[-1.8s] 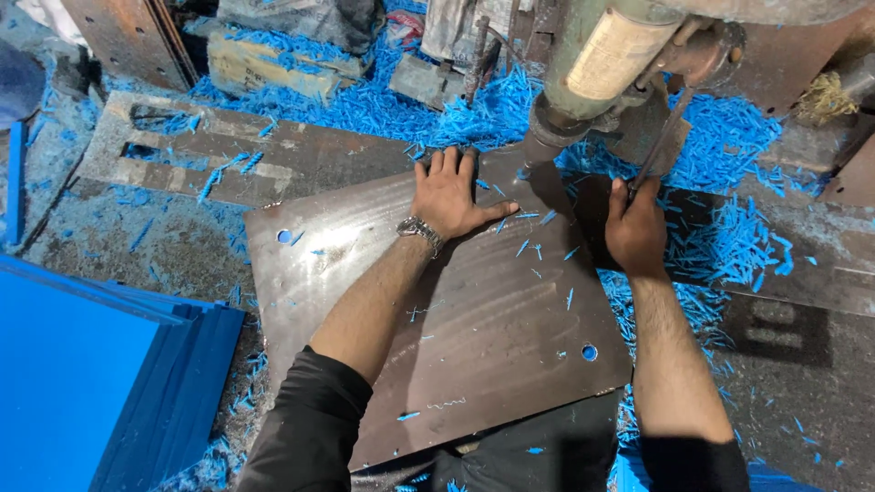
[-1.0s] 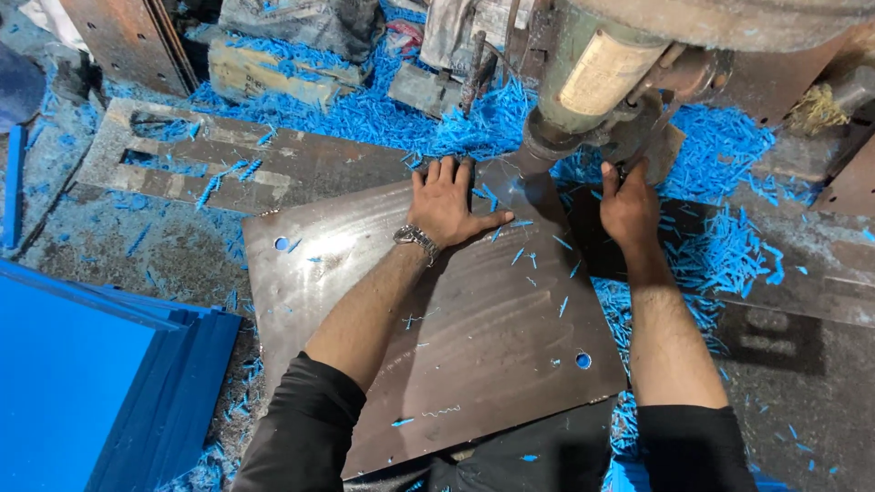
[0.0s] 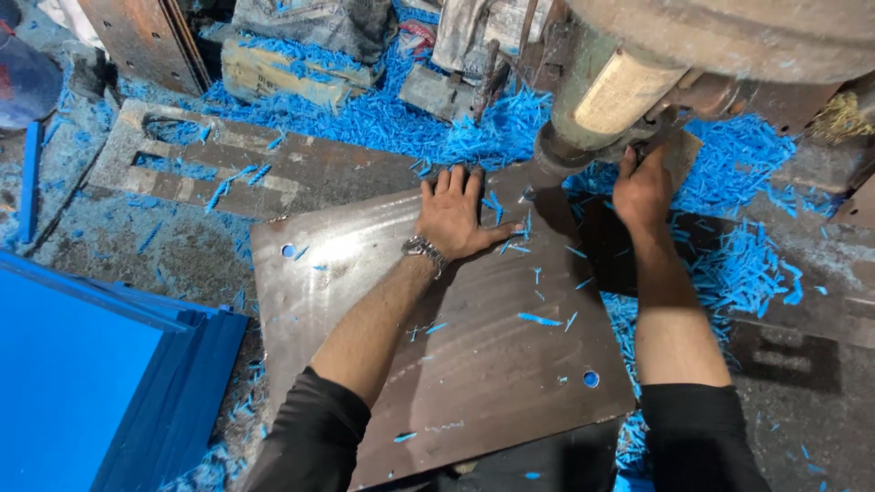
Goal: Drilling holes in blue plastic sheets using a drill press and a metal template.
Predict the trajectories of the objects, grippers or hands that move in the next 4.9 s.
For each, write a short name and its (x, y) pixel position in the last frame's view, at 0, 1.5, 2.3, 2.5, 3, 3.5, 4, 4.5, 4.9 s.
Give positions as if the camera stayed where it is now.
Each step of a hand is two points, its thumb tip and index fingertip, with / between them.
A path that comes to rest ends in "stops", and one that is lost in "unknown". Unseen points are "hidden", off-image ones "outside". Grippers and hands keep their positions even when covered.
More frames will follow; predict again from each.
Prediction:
metal template plate with corner holes: (442, 327) (442, 327) (442, 327) (442, 327) (442, 327) (442, 327) (428, 335) (428, 326) (396, 304)
drill press feed lever: (654, 137) (667, 122) (671, 144) (672, 150) (676, 171) (688, 171) (678, 176) stops
left hand: (515, 231)/(477, 174) (517, 231)/(478, 170) (515, 231)/(474, 170) (514, 230)/(474, 171) (516, 227)/(474, 165) (520, 235)/(478, 170) (653, 354)/(645, 310) outside/(444, 451) (278, 437)/(264, 390)
right hand: (629, 150)/(659, 137) (677, 102)/(662, 82) (627, 102)/(621, 87) (625, 103)/(622, 88) (622, 240)/(633, 258) outside/(854, 56) (767, 363)/(717, 355) (588, 377)/(608, 370) (509, 424)/(547, 437)

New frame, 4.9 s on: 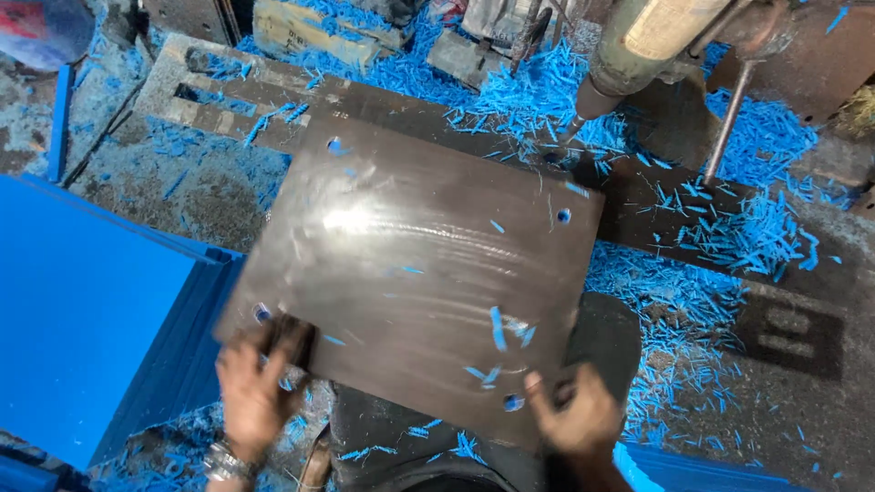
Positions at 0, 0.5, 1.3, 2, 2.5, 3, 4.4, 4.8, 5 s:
metal template plate with corner holes: (421, 265) (361, 263) (370, 263) (423, 336) (472, 291) (474, 288) (481, 287) (490, 286) (488, 289)
left hand: (307, 378)/(297, 329) (231, 274)/(222, 273) (233, 244)/(215, 260) (308, 261)/(304, 251) (361, 218)/(352, 213) (366, 214)/(355, 213) (373, 214)/(353, 211) (512, 190)/(488, 136) (550, 184)/(522, 116)
right hand: (530, 380)/(566, 395) (502, 335)/(520, 305) (501, 333)/(519, 306) (530, 469)/(535, 469) (599, 424)/(595, 412) (603, 426)/(592, 413) (595, 450)/(605, 409) (796, 264)/(858, 247) unknown

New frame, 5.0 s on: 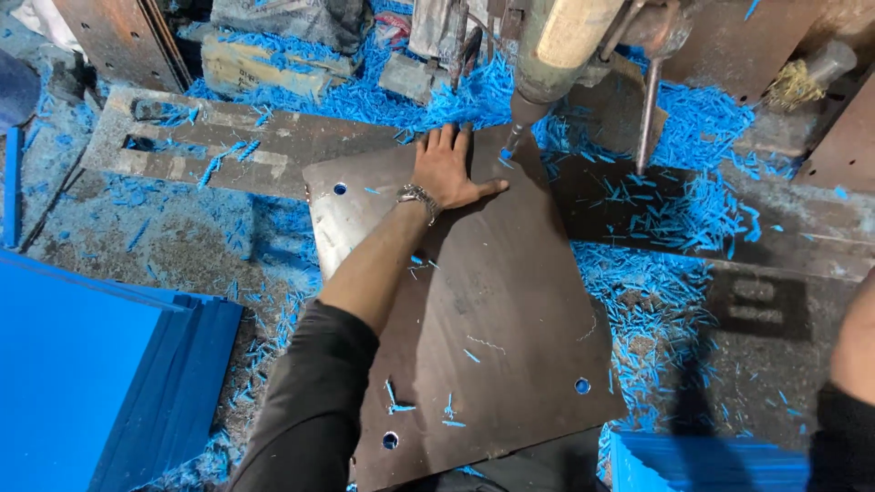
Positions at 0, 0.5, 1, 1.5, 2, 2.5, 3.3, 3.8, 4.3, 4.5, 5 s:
drill press feed lever: (648, 116) (752, 75) (703, 129) (688, 138) (683, 145) (677, 145) (668, 141) (668, 146) (658, 144) (657, 143) (654, 152)

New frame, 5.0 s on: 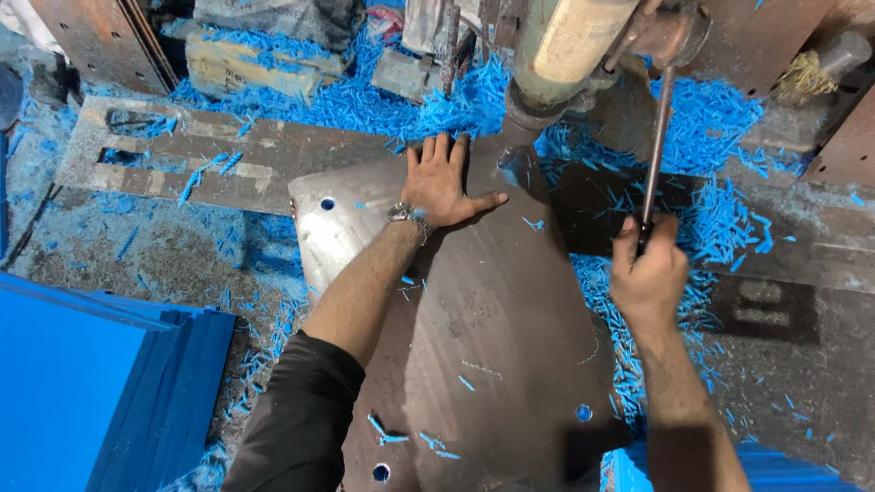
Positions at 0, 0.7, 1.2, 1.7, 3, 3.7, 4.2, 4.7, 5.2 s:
drill press feed lever: (656, 156) (646, 145) (641, 139) (637, 129) (626, 122) (627, 112) (627, 99) (628, 82) (630, 72)
right hand: (626, 221)/(642, 223) (613, 208)/(629, 212) (605, 199)/(625, 200) (600, 183)/(617, 183) (590, 152)/(622, 150) (592, 129)/(629, 122) (598, 111)/(635, 100) (602, 108)/(635, 85) (598, 83)/(606, 77)

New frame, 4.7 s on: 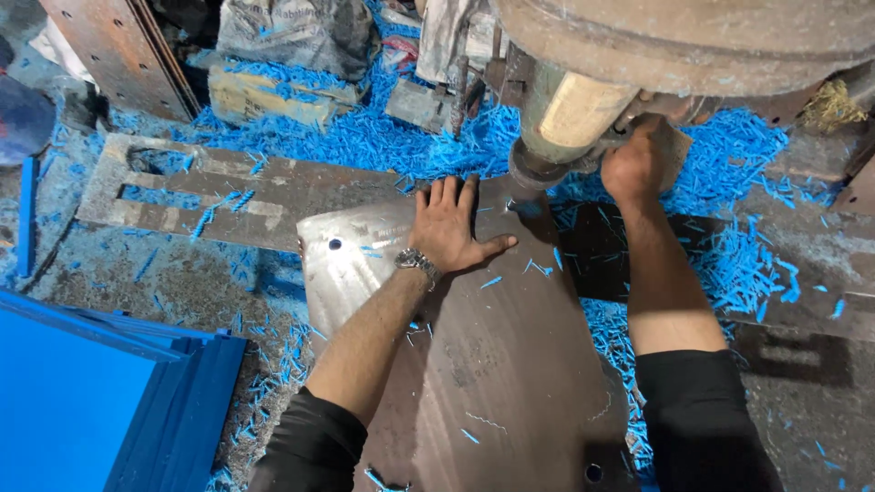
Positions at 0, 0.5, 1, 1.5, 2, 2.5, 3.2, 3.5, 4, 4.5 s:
metal template plate with corner holes: (457, 358) (457, 358) (457, 358) (457, 358) (457, 358) (457, 358) (458, 351) (461, 355) (485, 382) (494, 443)
drill press feed lever: (643, 115) (645, 107) (649, 119) (652, 132) (656, 146) (663, 175) (673, 182) stops
left hand: (512, 244)/(473, 175) (511, 242)/(471, 174) (510, 242)/(471, 175) (509, 243)/(470, 176) (509, 239)/(469, 176) (508, 240)/(465, 175) (385, 234)/(363, 203) (363, 230)/(342, 213) (316, 358)/(282, 374) outside/(407, 456)
right hand: (616, 142)/(650, 120) (612, 119)/(620, 113) (644, 98)/(645, 86) (635, 83)/(631, 88) (601, 197)/(624, 210) outside/(831, 69) (600, 484)/(591, 467) outside/(605, 451) (668, 387)/(680, 348) (659, 403)/(667, 393)

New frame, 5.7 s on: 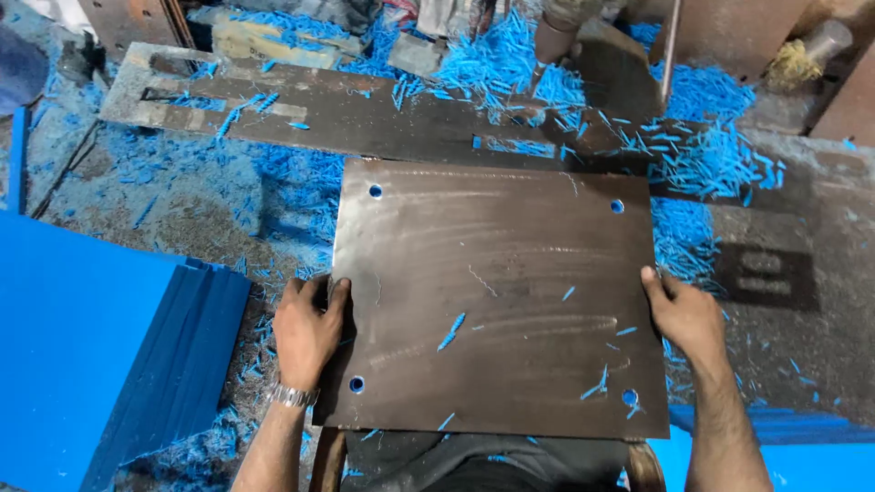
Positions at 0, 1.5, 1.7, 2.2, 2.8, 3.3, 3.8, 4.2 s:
metal template plate with corner holes: (489, 295) outside (857, 320) (795, 280) (735, 261) (756, 246) stops
drilled blue plastic sheets: hidden (512, 294) (512, 294) (512, 294) (512, 294) (518, 291) (563, 325) (733, 453)
left hand: (345, 284)/(324, 285) (675, 264)/(662, 252) (506, 282)/(499, 250) (336, 263)/(322, 254) (349, 285)/(329, 264) (336, 301)/(326, 303) (386, 312)/(354, 302) (584, 314)/(552, 309)
right hand: (647, 277)/(660, 283) outside outside (872, 259)/(864, 256) (812, 218)/(801, 224) (689, 300)/(678, 304) (678, 375)/(676, 377) outside

